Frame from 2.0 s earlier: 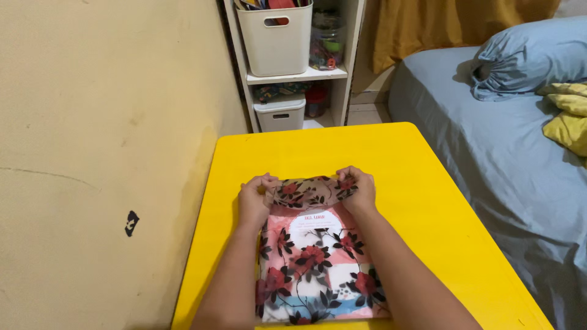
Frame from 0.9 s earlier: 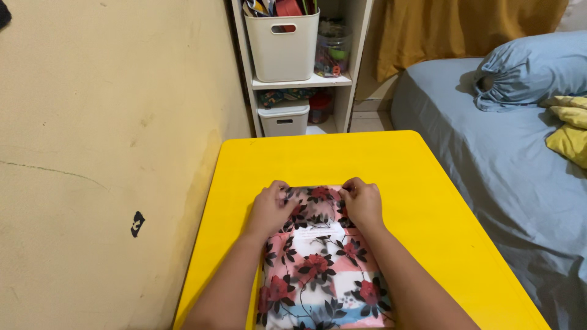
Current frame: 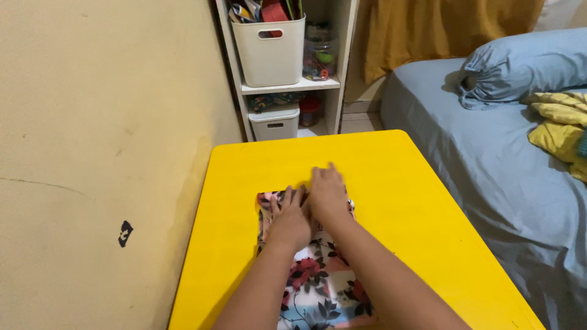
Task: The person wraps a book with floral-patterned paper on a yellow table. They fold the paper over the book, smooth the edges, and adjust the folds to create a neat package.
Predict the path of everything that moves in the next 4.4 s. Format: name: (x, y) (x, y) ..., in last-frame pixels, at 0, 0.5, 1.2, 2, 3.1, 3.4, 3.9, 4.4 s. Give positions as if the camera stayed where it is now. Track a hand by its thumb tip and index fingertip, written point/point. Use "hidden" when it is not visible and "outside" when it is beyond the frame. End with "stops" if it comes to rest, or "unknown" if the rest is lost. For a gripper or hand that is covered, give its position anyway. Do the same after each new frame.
pink and white book with torn cover: (312, 258) (312, 254) (313, 258) (311, 256) (313, 227) (316, 249) (323, 259) (323, 259)
translucent floral wrapping paper: (312, 258) (313, 254) (314, 255) (311, 253) (313, 224) (316, 248) (323, 259) (323, 259)
left hand: (316, 218)/(311, 193) (303, 207)/(287, 188) (272, 226)/(275, 212) (274, 228)/(274, 215) (253, 227)/(236, 200) (259, 255)/(242, 224) (311, 250)/(312, 226) (291, 252)/(274, 223)
right hand: (314, 189)/(317, 177) (307, 204)/(321, 182) (339, 203)/(341, 187) (353, 250)/(367, 258) (346, 282)/(336, 276) (338, 320)/(330, 306) (320, 243)/(323, 221) (323, 238)/(356, 211)

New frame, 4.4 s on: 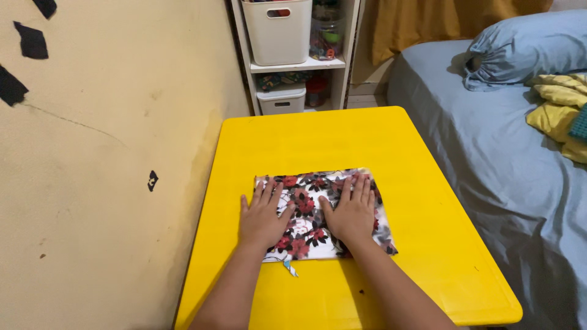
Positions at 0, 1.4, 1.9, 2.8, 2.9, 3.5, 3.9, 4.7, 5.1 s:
pink and white book with torn cover: (319, 214) (324, 182) (323, 223) (320, 232) (321, 234) (321, 234) (321, 234) (324, 230) (421, 158)
translucent floral wrapping paper: (319, 214) (324, 182) (321, 222) (318, 231) (319, 233) (323, 250) (319, 234) (328, 234) (298, 243)
left hand: (293, 206)/(279, 183) (260, 178)/(251, 170) (256, 232)/(266, 223) (288, 265)/(279, 240) (285, 262)/(279, 244) (220, 255)/(192, 241) (289, 268)/(280, 244) (308, 260)/(313, 253) (323, 255)/(320, 227)
right hand: (322, 197)/(353, 176) (381, 181)/(385, 169) (392, 228)/(377, 214) (347, 251)/(359, 248) (351, 251)/(360, 246) (351, 250)/(358, 248) (319, 272)/(318, 254) (345, 259)/(340, 234) (421, 205)/(417, 201)

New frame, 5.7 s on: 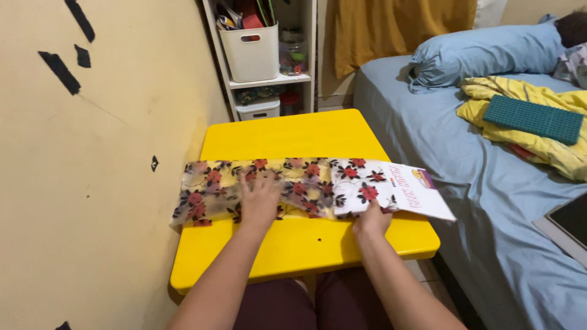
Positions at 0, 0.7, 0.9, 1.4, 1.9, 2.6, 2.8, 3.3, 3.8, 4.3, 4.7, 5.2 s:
pink and white book with torn cover: (387, 188) (377, 193) (364, 201) (314, 234) (288, 243) (285, 226) (287, 214) (324, 219) (330, 222) (332, 224) (340, 221) (302, 177)
translucent floral wrapping paper: (286, 189) (293, 166) (284, 163) (269, 162) (279, 165) (276, 153) (267, 139) (283, 147) (293, 150) (298, 152) (299, 150) (275, 159)
left hand: (269, 198)/(279, 184) (302, 187)/(307, 206) (308, 192)/(303, 188) (271, 197)/(271, 183) (259, 209)/(243, 209) (255, 179)/(253, 172) (277, 152)/(271, 150) (321, 169)/(326, 171) (258, 206)/(240, 198) (263, 204)/(249, 186) (259, 208)/(238, 197) (262, 230)/(265, 215)
right hand: (373, 198)/(383, 195) (353, 195)/(363, 192) (331, 203)/(333, 201) (305, 194)/(306, 190) (310, 210)/(319, 194) (299, 198)/(307, 193) (297, 154)/(279, 169) (336, 181)/(337, 173) (353, 199)/(370, 188) (287, 242)/(306, 219) (299, 235)/(302, 210) (273, 184)/(276, 168)

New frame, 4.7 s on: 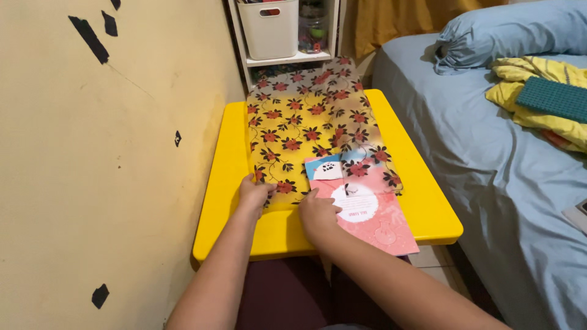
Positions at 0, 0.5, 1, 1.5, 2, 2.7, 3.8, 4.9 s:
pink and white book with torn cover: (357, 201) (321, 155) (297, 176) (296, 172) (310, 166) (297, 180) (285, 187) (261, 155)
translucent floral wrapping paper: (316, 128) (293, 135) (287, 140) (289, 145) (303, 141) (325, 156) (326, 157) (311, 163)
left hand: (274, 185)/(253, 174) (278, 206)/(282, 192) (246, 195)/(238, 186) (252, 186)/(246, 176) (267, 176)/(268, 155) (249, 192)/(245, 184) (252, 190)/(246, 183) (227, 154)/(224, 148)
right hand: (315, 213)/(318, 188) (291, 161)/(294, 144) (257, 191)/(258, 188) (313, 164)/(321, 160) (331, 154)/(335, 151) (321, 169)/(325, 171) (306, 186)/(313, 169) (344, 198)/(346, 195)

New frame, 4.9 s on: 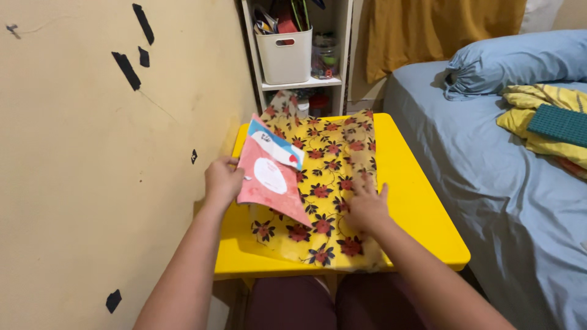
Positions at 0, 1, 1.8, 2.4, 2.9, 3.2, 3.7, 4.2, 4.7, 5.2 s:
pink and white book with torn cover: (271, 172) (260, 183) (289, 186) (315, 182) (332, 140) (363, 142) (328, 177) (295, 154) (283, 177) (274, 168)
translucent floral wrapping paper: (319, 182) (332, 177) (327, 149) (321, 146) (313, 155) (303, 165) (307, 162) (334, 153) stops
left hand: (239, 171)/(236, 165) (230, 194)/(224, 191) (273, 204)/(274, 202) (301, 199)/(305, 207) (312, 197)/(317, 201) (310, 205)/(310, 224) (228, 189)/(224, 185) (261, 206)/(261, 201) (233, 202)/(235, 201) (234, 199)/(235, 199)
right hand: (352, 217)/(353, 214) (289, 232)/(286, 217) (355, 204)/(354, 197) (335, 219)/(341, 210) (359, 174)/(362, 174) (385, 163)/(380, 166) (351, 199)/(360, 197) (331, 178)/(337, 166) (311, 191)/(315, 188) (297, 181)/(304, 187)

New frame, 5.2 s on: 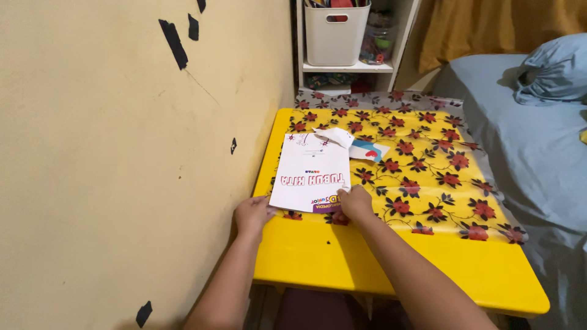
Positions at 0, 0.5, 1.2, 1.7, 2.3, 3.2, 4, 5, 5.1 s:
pink and white book with torn cover: (314, 171) (309, 176) (324, 167) (321, 170) (315, 158) (311, 145) (338, 191) (408, 159) (453, 158)
translucent floral wrapping paper: (385, 163) (381, 162) (397, 164) (388, 160) (409, 154) (358, 129) (358, 160) (370, 181) (363, 176)
left hand: (266, 200)/(266, 199) (274, 202)/(267, 197) (303, 179)/(299, 171) (288, 183)/(281, 180) (293, 179)/(298, 167) (289, 134)/(284, 134) (306, 197)/(304, 200) (317, 217)/(309, 206) (320, 218)/(307, 200)
right hand: (338, 189)/(345, 196) (331, 201)/(347, 203) (334, 209)/(338, 192) (344, 207)/(335, 191) (360, 164)/(360, 161) (349, 159)/(361, 152) (330, 226)/(329, 205) (418, 216)/(425, 203) (434, 213)/(449, 206)

